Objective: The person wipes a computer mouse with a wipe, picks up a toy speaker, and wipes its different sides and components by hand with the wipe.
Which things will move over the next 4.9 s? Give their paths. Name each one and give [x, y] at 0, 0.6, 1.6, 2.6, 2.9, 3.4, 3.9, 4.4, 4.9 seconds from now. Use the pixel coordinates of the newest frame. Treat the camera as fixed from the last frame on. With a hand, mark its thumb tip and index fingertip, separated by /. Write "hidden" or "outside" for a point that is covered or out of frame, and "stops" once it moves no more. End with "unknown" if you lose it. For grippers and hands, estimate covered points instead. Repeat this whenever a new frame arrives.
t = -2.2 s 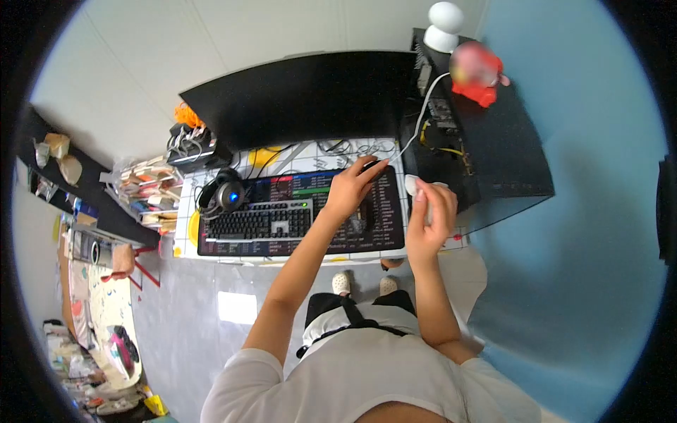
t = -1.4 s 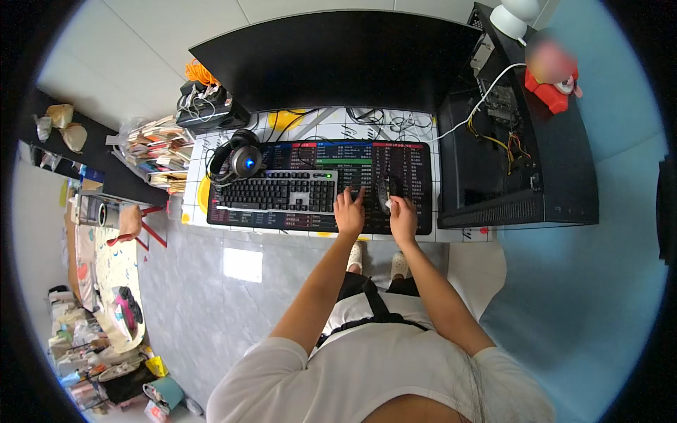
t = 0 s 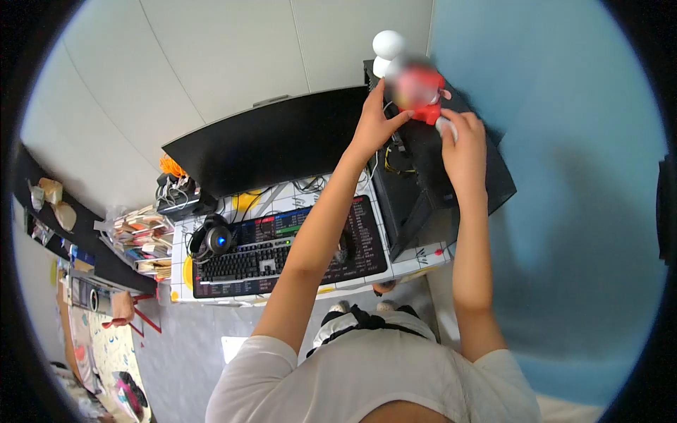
red and pink toy speaker: [419, 95] [419, 99] [302, 223] [294, 216] [283, 228] [297, 230] [307, 214] [282, 218] [273, 224]
white wipe: [444, 127] [431, 138] [310, 256] [289, 219] [293, 231] [307, 235] [294, 215] [282, 196] [263, 202]
left hand: [411, 112]/[390, 77] [433, 112]/[425, 93] [298, 243]/[291, 218] [275, 225]/[282, 205] [274, 243]/[264, 216] [286, 245]/[276, 218] [270, 222]/[260, 181] [265, 222]/[276, 199] [274, 239]/[249, 206]
right hand: [449, 126]/[449, 116] [438, 142]/[435, 132] [308, 236]/[300, 211] [280, 213]/[288, 198] [280, 224]/[283, 215] [300, 211]/[293, 203] [298, 197]/[300, 198] [281, 183]/[275, 182] [265, 204]/[264, 200]

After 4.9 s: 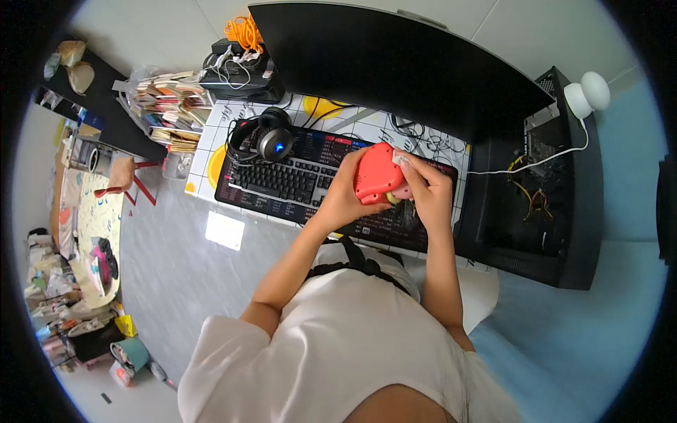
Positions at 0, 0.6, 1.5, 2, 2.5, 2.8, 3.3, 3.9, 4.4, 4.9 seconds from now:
red and pink toy speaker: [381, 176] [397, 166] [387, 173] [384, 167] [377, 186] [374, 184] [378, 189] [380, 187] [381, 192] [391, 192]
white wipe: [400, 159] [392, 165] [373, 181] [369, 184] [389, 196] [389, 201] [404, 218] [402, 181] [393, 182] [386, 191]
left hand: [389, 208]/[373, 150] [399, 195]/[390, 148] [381, 198]/[374, 155] [376, 193]/[369, 153] [377, 206]/[378, 161] [376, 204]/[377, 160] [383, 217]/[379, 159] [378, 219]/[373, 160] [382, 219]/[376, 161] [393, 218]/[388, 165]
right hand: [406, 166]/[401, 154] [398, 184]/[389, 165] [382, 197]/[374, 176] [378, 197]/[374, 171] [396, 177]/[392, 153] [397, 179]/[392, 155] [398, 202]/[388, 181] [413, 204]/[402, 181] [409, 199]/[395, 174] [403, 207]/[390, 192]

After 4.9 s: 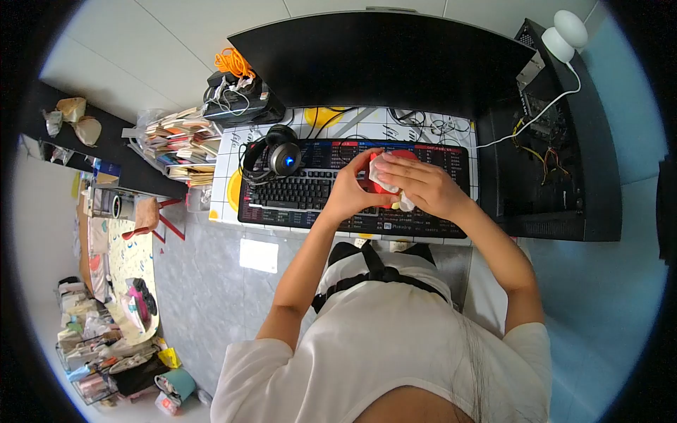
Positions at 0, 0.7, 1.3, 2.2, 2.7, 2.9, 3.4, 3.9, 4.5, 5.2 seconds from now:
red and pink toy speaker: [391, 177] [390, 180] [390, 174] [376, 164] [377, 164] [386, 167] [396, 174] [389, 180] [391, 174] [401, 181]
white wipe: [383, 174] [403, 174] [416, 170] [399, 164] [387, 160] [396, 151] [418, 153] [385, 163] [404, 169] [410, 167]
left hand: [397, 201]/[384, 152] [392, 195]/[383, 154] [394, 183]/[380, 150] [393, 188]/[367, 144] [389, 181]/[377, 136] [391, 188]/[378, 139] [391, 202]/[389, 144] [394, 196]/[388, 147] [395, 200]/[394, 152] [398, 207]/[397, 159]
right hand: [403, 188]/[386, 175] [424, 188]/[408, 176] [427, 181]/[412, 165] [413, 177]/[407, 155] [405, 177]/[393, 156] [412, 167]/[403, 145] [427, 156]/[416, 136] [410, 182]/[391, 174] [418, 194]/[401, 184] [425, 187]/[407, 170]

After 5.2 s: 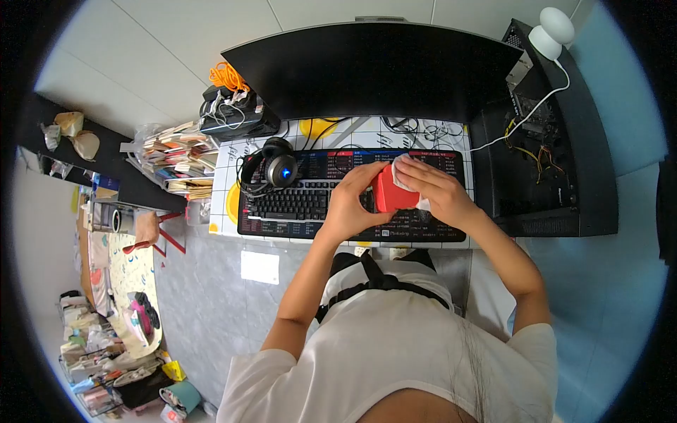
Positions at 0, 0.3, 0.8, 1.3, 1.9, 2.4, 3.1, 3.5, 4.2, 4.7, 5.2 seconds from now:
red and pink toy speaker: [395, 188] [388, 193] [394, 192] [390, 180] [390, 187] [392, 167] [383, 180] [392, 182] [405, 162] [397, 172] [394, 172]
white wipe: [403, 174] [401, 191] [400, 171] [404, 165] [404, 168] [417, 190] [405, 178] [412, 194] [414, 195] [424, 176] [411, 167]
left hand: [393, 214]/[390, 167] [388, 218]/[390, 172] [390, 209]/[378, 166] [380, 180]/[378, 161] [380, 180]/[388, 164] [395, 186]/[375, 149] [387, 204]/[369, 163] [389, 204]/[381, 156] [405, 184]/[409, 135] [402, 191]/[395, 153] [398, 191]/[387, 158]
right hand: [418, 193]/[400, 178] [418, 219]/[395, 209] [424, 186]/[403, 178] [426, 186]/[407, 166] [425, 187]/[404, 168] [430, 176]/[422, 155] [409, 174]/[402, 160] [405, 180]/[407, 159] [434, 160]/[417, 156] [430, 165]/[422, 159] [422, 163]/[416, 151]

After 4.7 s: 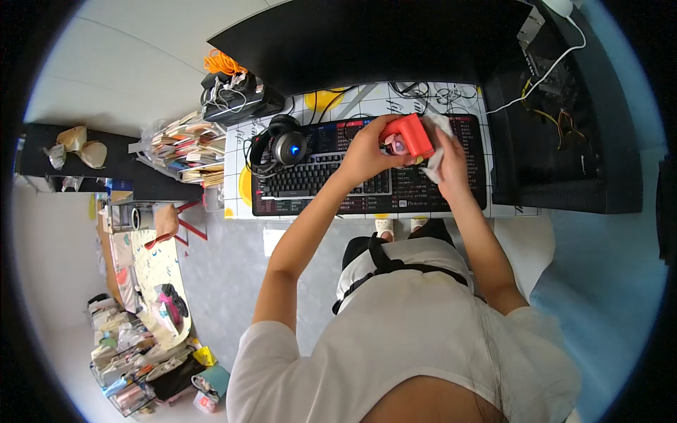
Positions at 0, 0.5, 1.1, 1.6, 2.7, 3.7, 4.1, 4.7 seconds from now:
red and pink toy speaker: [406, 141] [403, 141] [396, 145] [398, 134] [411, 148] [408, 158] stops
white wipe: [437, 143] [422, 134] [401, 131] [409, 132] [427, 148] [425, 157] [434, 159] [424, 159]
left hand: [413, 161]/[402, 120] [409, 161]/[394, 126] [408, 161]/[394, 130] [402, 151]/[392, 120] [411, 165]/[409, 133] [409, 171]/[407, 135] [410, 173]/[412, 136] [409, 176]/[413, 143]
right hand: [442, 131]/[433, 125] [433, 129]/[426, 117] [413, 146]/[409, 128] [417, 150]/[410, 136] [421, 136]/[425, 125] [417, 150]/[424, 138] [433, 141]/[433, 133] [422, 127]/[414, 119]

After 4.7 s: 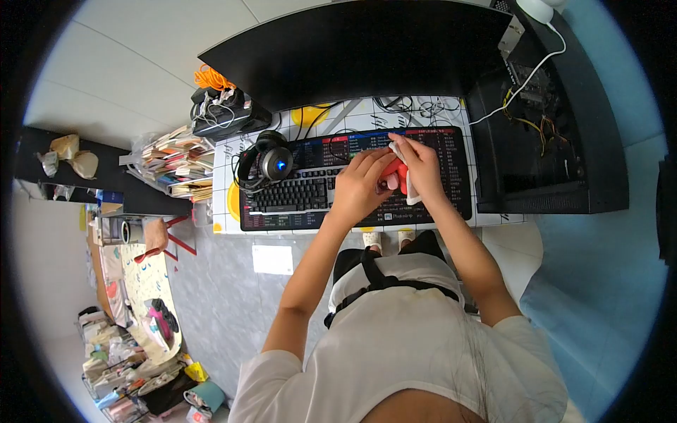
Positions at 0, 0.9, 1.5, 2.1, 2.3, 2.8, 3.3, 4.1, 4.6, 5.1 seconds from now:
red and pink toy speaker: [395, 173] [371, 159] [368, 163] [374, 151] [377, 152] [376, 154] [373, 151] [375, 156] [383, 154] [379, 159]
white wipe: [406, 171] [382, 145] [379, 153] [383, 143] [387, 145] [385, 147] [400, 174] [399, 174] [411, 161] [411, 168]
left hand: [391, 189]/[395, 156] [385, 175]/[368, 144] [388, 180]/[368, 150] [382, 166]/[371, 137] [391, 168]/[372, 139] [392, 165]/[369, 141] [385, 167]/[365, 137] [387, 174]/[371, 138] [391, 175]/[364, 131] [388, 173]/[372, 139]
right hand: [403, 141]/[396, 133] [393, 166]/[392, 145] [394, 175]/[381, 162] [399, 167]/[384, 148] [402, 166]/[391, 148] [401, 160]/[393, 145] [400, 159]/[393, 139] [399, 146]/[386, 123] [410, 137]/[405, 120] [399, 149]/[384, 130]

